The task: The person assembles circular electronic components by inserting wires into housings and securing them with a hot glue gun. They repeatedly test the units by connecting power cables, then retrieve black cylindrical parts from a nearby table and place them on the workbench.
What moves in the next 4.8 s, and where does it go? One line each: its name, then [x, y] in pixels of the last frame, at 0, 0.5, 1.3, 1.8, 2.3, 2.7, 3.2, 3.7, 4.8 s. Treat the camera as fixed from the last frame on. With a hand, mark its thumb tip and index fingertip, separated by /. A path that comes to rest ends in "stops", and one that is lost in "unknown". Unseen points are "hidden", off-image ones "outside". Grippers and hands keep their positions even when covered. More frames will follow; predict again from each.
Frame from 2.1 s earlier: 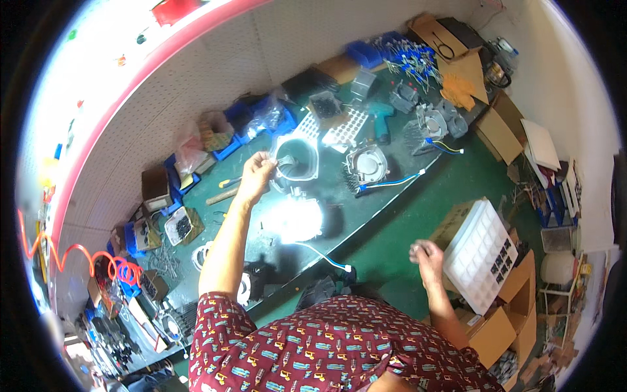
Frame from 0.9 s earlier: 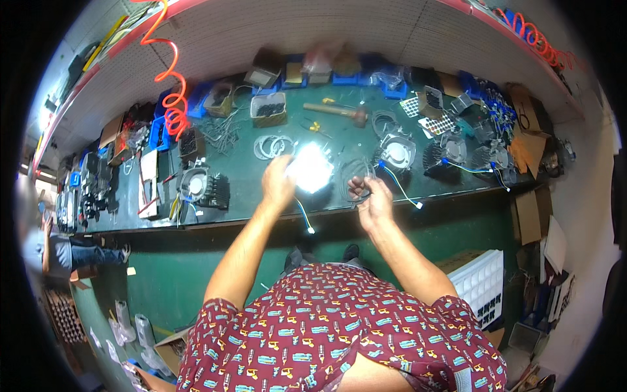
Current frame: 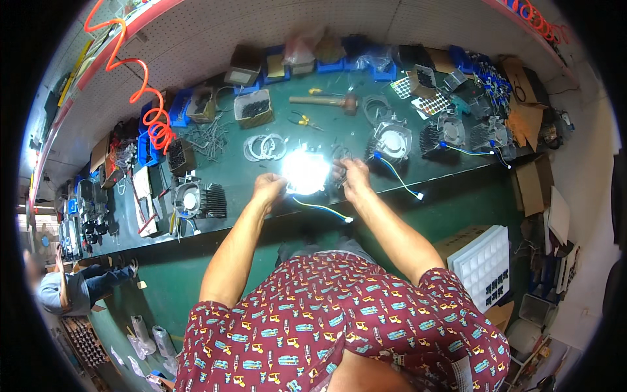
thin translucent ring gasket: [338, 167] [346, 158] [335, 159] [337, 168] [306, 173] [303, 175] [306, 176] [295, 172] [307, 176]
thin translucent ring gasket: hidden hidden hidden hidden [358, 180] [340, 185] [348, 179] [350, 176] [339, 179]
left hand: [288, 178]/[283, 182] [344, 184]/[341, 172] [342, 187]/[340, 181] [337, 196]/[333, 192] [281, 191]/[287, 183] [289, 187]/[299, 174] [291, 191]/[304, 191] [280, 191]/[278, 186] [292, 190]/[285, 188]
right hand: [342, 160]/[343, 158] [357, 156]/[357, 153] [342, 174]/[343, 167] [343, 183]/[341, 175] [356, 171]/[356, 170] [330, 184]/[334, 176] [333, 186]/[340, 175] [332, 185]/[343, 171] [322, 191]/[334, 178]

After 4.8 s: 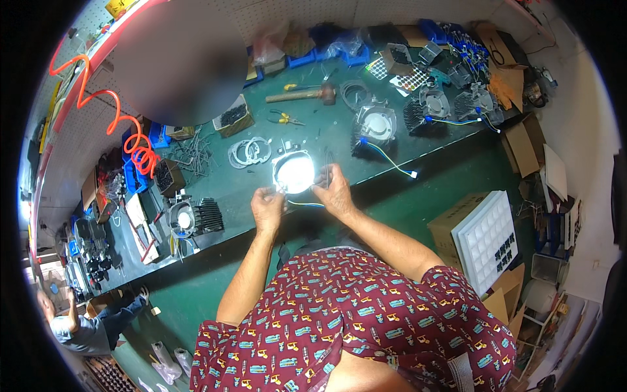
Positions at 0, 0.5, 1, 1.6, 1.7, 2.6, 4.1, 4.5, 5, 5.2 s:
thin translucent ring gasket: [328, 171] [342, 160] [389, 140] [411, 122] [403, 121] [378, 125] stops
left hand: [283, 191]/[275, 189] [279, 189]/[271, 186] [359, 160]/[362, 157] [385, 139]/[381, 139] [385, 148]/[383, 150] [350, 139]/[347, 139] [344, 137]/[342, 138] [342, 133]/[339, 137] [351, 143]/[350, 148] [352, 142]/[350, 147]
right hand: [313, 186]/[322, 171] [336, 170]/[337, 167] [409, 142]/[400, 139] [417, 124]/[418, 124] [411, 125]/[414, 124] [383, 146]/[393, 140] [396, 138]/[398, 134] [389, 142]/[390, 137] [388, 147]/[394, 137] [384, 147]/[392, 136]

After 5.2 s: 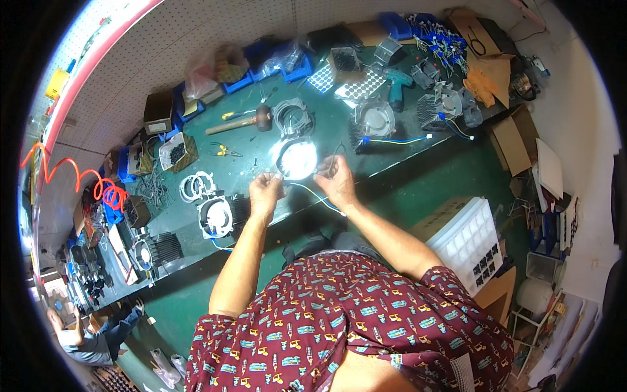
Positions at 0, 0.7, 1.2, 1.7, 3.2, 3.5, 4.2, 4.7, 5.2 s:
thin translucent ring gasket: [331, 163] [328, 164] [371, 138] [406, 111] [366, 122] stops
thin translucent ring gasket: hidden hidden hidden hidden [411, 132] [403, 128] stops
left hand: [280, 174]/[279, 179] [278, 174]/[274, 177] [349, 172]/[349, 173] [387, 129]/[387, 135] [354, 138]/[356, 147] [352, 139]/[355, 148] [352, 138]/[353, 148] [349, 139]/[346, 139] [351, 136]/[349, 139]
right hand: [315, 177]/[325, 163] [315, 173]/[325, 163] [397, 143]/[385, 136] [427, 116]/[416, 115] [392, 145]/[402, 125] [383, 142]/[396, 118] stops

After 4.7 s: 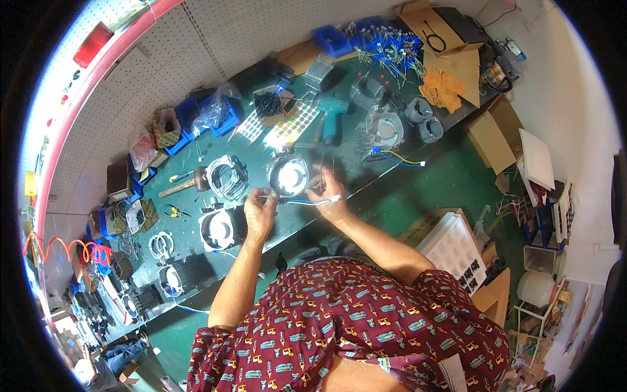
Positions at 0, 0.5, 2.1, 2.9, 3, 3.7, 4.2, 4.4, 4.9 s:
thin translucent ring gasket: [290, 175] [290, 176] [328, 159] stops
thin translucent ring gasket: [324, 173] [324, 174] [429, 119] [401, 120] stops
left hand: [274, 195]/[271, 194] [274, 193]/[273, 195] [383, 143]/[381, 147] [359, 144]/[360, 151] [359, 145]/[361, 152] [360, 145]/[361, 152] [360, 150]/[361, 155] stops
right hand: [308, 191]/[315, 166] [308, 192]/[315, 168] [422, 130]/[406, 126] [396, 148]/[397, 142] stops

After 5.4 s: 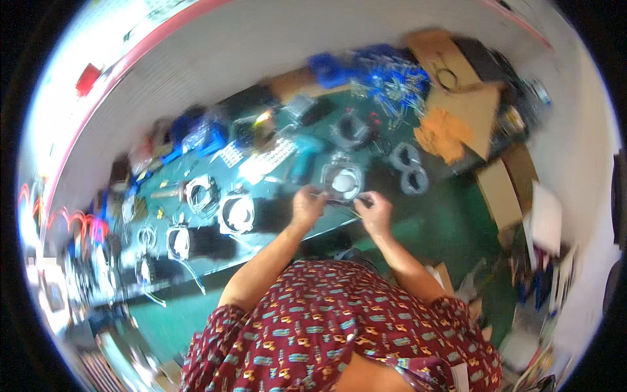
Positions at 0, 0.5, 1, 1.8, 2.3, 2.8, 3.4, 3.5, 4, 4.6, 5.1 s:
left hand: [329, 193]/[323, 194] [351, 219]/[345, 216] [302, 325]/[303, 327] [236, 346]/[239, 346] [194, 365]/[200, 366] [158, 365]/[160, 365] [171, 366]/[173, 367] [161, 368]/[163, 369] [135, 370]/[137, 370] [140, 370]/[143, 372] [117, 372]/[117, 372]
right hand: [359, 199]/[363, 195] [393, 185]/[394, 185] [271, 254]/[270, 250] [150, 320]/[151, 317] [136, 335]/[136, 333] [119, 329]/[119, 325] [114, 360]/[115, 360] [113, 360]/[113, 360] [107, 356]/[108, 356] [100, 351]/[101, 351] [101, 329]/[101, 327]

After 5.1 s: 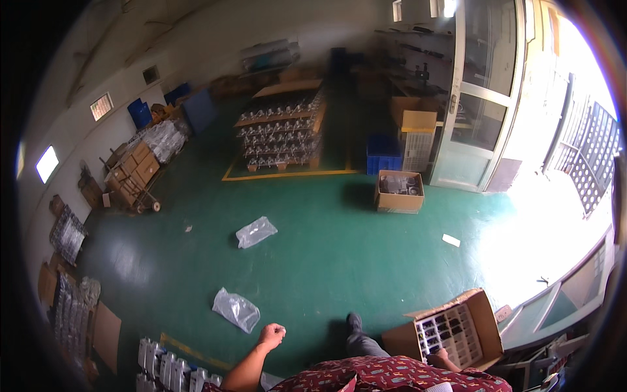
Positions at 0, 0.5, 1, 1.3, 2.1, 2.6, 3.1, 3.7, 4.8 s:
black cylindrical lamp unit: hidden hidden hidden hidden [319, 119] [318, 122] [319, 122] [305, 127] [297, 127]
left hand: [283, 335]/[284, 337] [275, 314]/[273, 316] [258, 209]/[256, 213] [268, 186]/[267, 187] [268, 145]/[265, 150] [268, 124]/[266, 133] [271, 126]/[269, 134] [269, 129]/[269, 137] [279, 124]/[279, 129]
right hand: [425, 359]/[429, 356] [365, 247]/[368, 248] [358, 241]/[360, 244] [351, 222]/[353, 226] [319, 139]/[322, 140] [321, 117]/[327, 121] [321, 118]/[325, 121] [304, 121]/[308, 130] [297, 123]/[302, 126]

